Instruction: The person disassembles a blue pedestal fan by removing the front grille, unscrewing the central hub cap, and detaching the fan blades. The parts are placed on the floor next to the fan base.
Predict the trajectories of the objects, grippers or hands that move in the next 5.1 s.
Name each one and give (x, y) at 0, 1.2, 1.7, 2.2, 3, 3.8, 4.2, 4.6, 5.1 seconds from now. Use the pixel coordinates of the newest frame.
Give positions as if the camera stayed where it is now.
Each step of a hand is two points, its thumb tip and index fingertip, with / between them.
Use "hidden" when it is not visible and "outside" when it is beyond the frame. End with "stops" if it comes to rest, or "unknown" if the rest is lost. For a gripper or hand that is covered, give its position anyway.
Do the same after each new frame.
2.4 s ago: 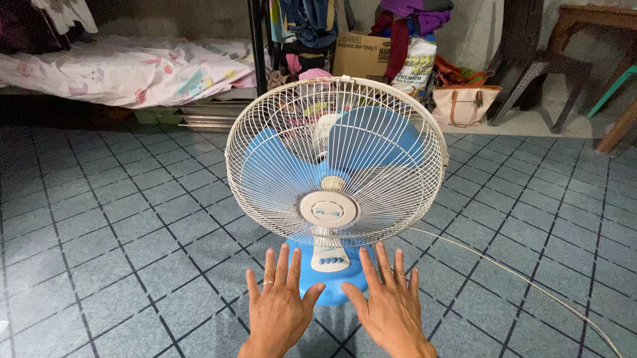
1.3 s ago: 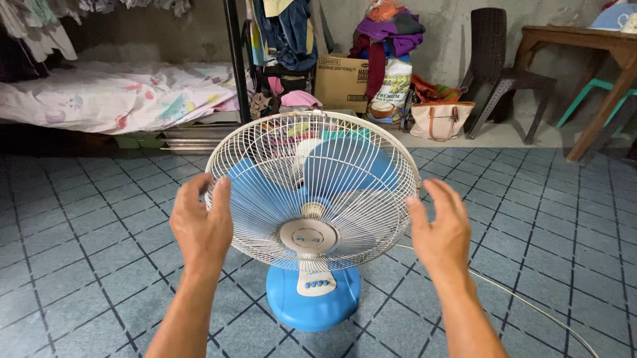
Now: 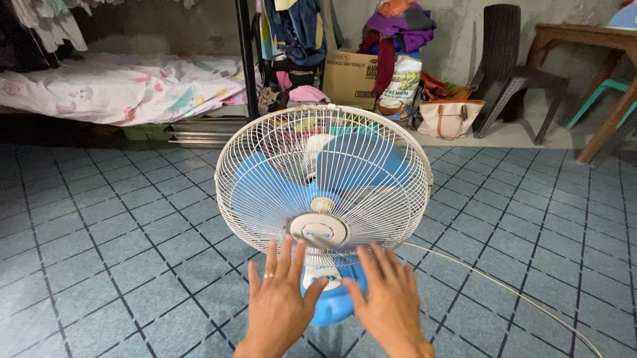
left hand: (322, 281)/(299, 240) (290, 134)/(269, 116) (253, 124)/(245, 124) (251, 123)/(246, 125) (249, 120)/(247, 121) (245, 116)/(243, 120) (245, 116)/(242, 122) (246, 118)/(242, 126) (248, 120)/(242, 128)
right hand: (348, 280)/(363, 247) (394, 138)/(398, 128) (426, 173)/(418, 169) (425, 169)/(414, 166) (428, 195)/(420, 170) (425, 199)/(436, 191) (426, 190)/(427, 187) (438, 181)/(426, 189) (435, 175)/(425, 180)

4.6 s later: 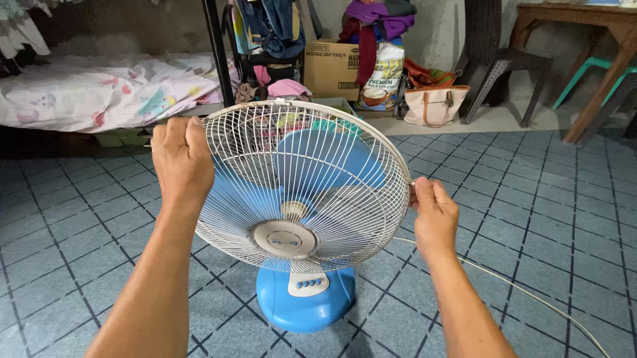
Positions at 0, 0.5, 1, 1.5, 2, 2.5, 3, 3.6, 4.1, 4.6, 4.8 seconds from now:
blue and white electric fan: (299, 226) (298, 226) (291, 227) (286, 228) (279, 229) (292, 224) (279, 227) stops
white wire front grille: (291, 210) (292, 211) (286, 213) (286, 211) (286, 212) (305, 210) (292, 211) stops
left hand: (196, 122)/(196, 130) (199, 124)/(196, 133) (182, 139)/(185, 135) (164, 180)/(180, 179) (167, 186)/(178, 189) (173, 187)/(185, 196) (172, 180)/(184, 192) (168, 189)/(190, 186) (174, 182)/(186, 197) (174, 184)/(183, 200) (174, 183)/(181, 205)
right hand: (422, 180)/(409, 188) (419, 173)/(408, 179) (342, 128)/(351, 112) (368, 123)/(372, 122) (366, 113)/(369, 109) (197, 190)/(196, 139) (178, 221)/(172, 168) (191, 239)/(178, 172) (190, 240)/(178, 174) (187, 245)/(178, 180) (189, 243)/(175, 179)

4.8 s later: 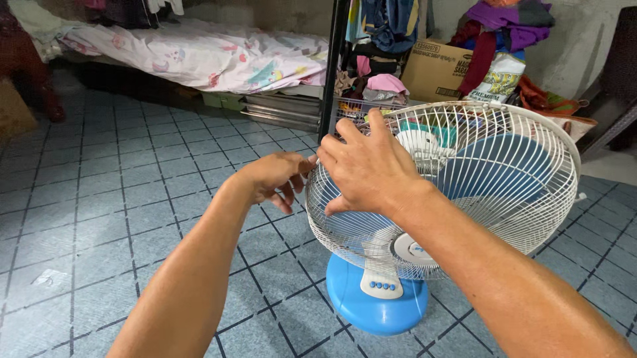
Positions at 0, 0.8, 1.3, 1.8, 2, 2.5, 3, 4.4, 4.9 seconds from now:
left hand: (316, 156)/(309, 178) (315, 161)/(313, 181) (314, 190)/(311, 191) (312, 189)/(305, 194) (320, 175)/(307, 196) (316, 169)/(312, 190) (310, 161)/(300, 193) (311, 168)/(309, 187) (328, 199)/(314, 177)
right hand: (331, 217)/(335, 154) (333, 220)/(336, 155) (334, 224)/(339, 160) (337, 226)/(340, 167) (338, 228)/(338, 170) (338, 228)/(344, 168) (337, 227)/(341, 166) (334, 222)/(343, 165) (332, 213)/(326, 152)

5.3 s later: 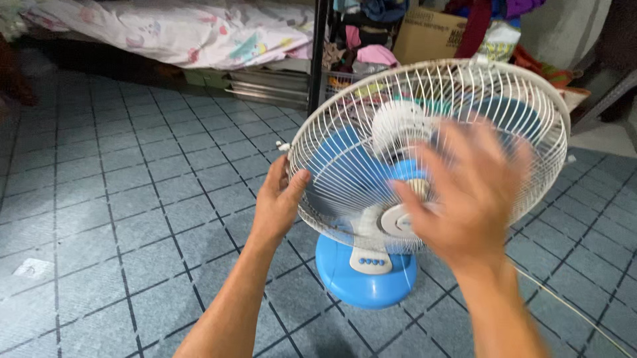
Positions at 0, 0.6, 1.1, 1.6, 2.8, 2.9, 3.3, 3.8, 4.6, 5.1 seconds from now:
left hand: (305, 172)/(292, 154) (312, 191)/(284, 161) (327, 207)/(296, 185) (323, 208)/(295, 189) (323, 208)/(297, 193) (323, 208)/(297, 194) (321, 207)/(295, 192) stops
right hand: (398, 188)/(419, 157) (405, 252)/(391, 244) (388, 251)/(367, 233) (343, 234)/(339, 226) (343, 225)/(332, 215) (342, 224)/(331, 216) (338, 224)/(328, 222) (339, 223)/(330, 219) (338, 228)/(330, 221) (335, 229)/(328, 221)

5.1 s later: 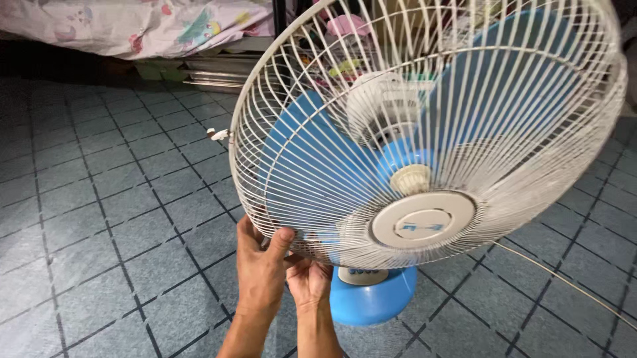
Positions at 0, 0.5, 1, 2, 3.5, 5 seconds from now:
blue and white electric fan: (401, 199) (378, 199) (379, 201) (364, 195) (365, 201) (358, 190)
white wire front grille: (425, 171) (385, 171) (378, 173) (348, 167) (352, 171) (342, 160)
left hand: (289, 225)/(263, 212) (280, 227)/(257, 209) (274, 223)/(269, 212) (298, 239)/(292, 219) (293, 235)/(285, 212) (320, 246)/(335, 231)
right hand: (318, 243)/(310, 233) (414, 254)/(402, 243) (447, 245)/(436, 235) (444, 234)/(432, 231) (449, 233)/(431, 231) (430, 253)/(421, 245)

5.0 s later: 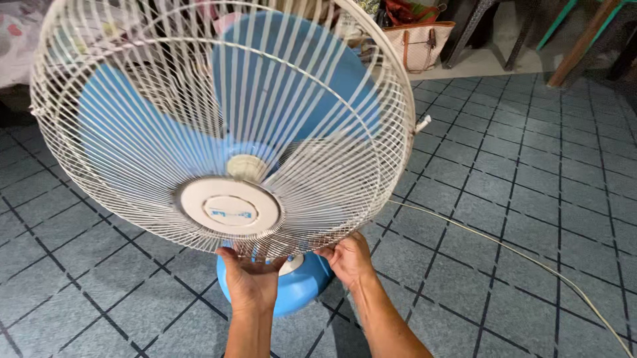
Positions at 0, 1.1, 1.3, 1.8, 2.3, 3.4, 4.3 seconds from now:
white wire front grille: (226, 158) (234, 164) (234, 162) (239, 164) (243, 162) (235, 164) (241, 157)
left hand: (213, 250)/(239, 229) (167, 240)/(213, 222) (136, 234)/(172, 222) (153, 235)/(172, 227) (157, 232)/(174, 226) (133, 228)/(146, 222) (133, 225)/(139, 217)
right hand: (334, 229)/(324, 223) (384, 208)/(362, 198) (381, 210)/(359, 200) (377, 212)/(364, 199) (365, 214)/(361, 198) (427, 94)/(409, 116) (414, 60)/(403, 68)

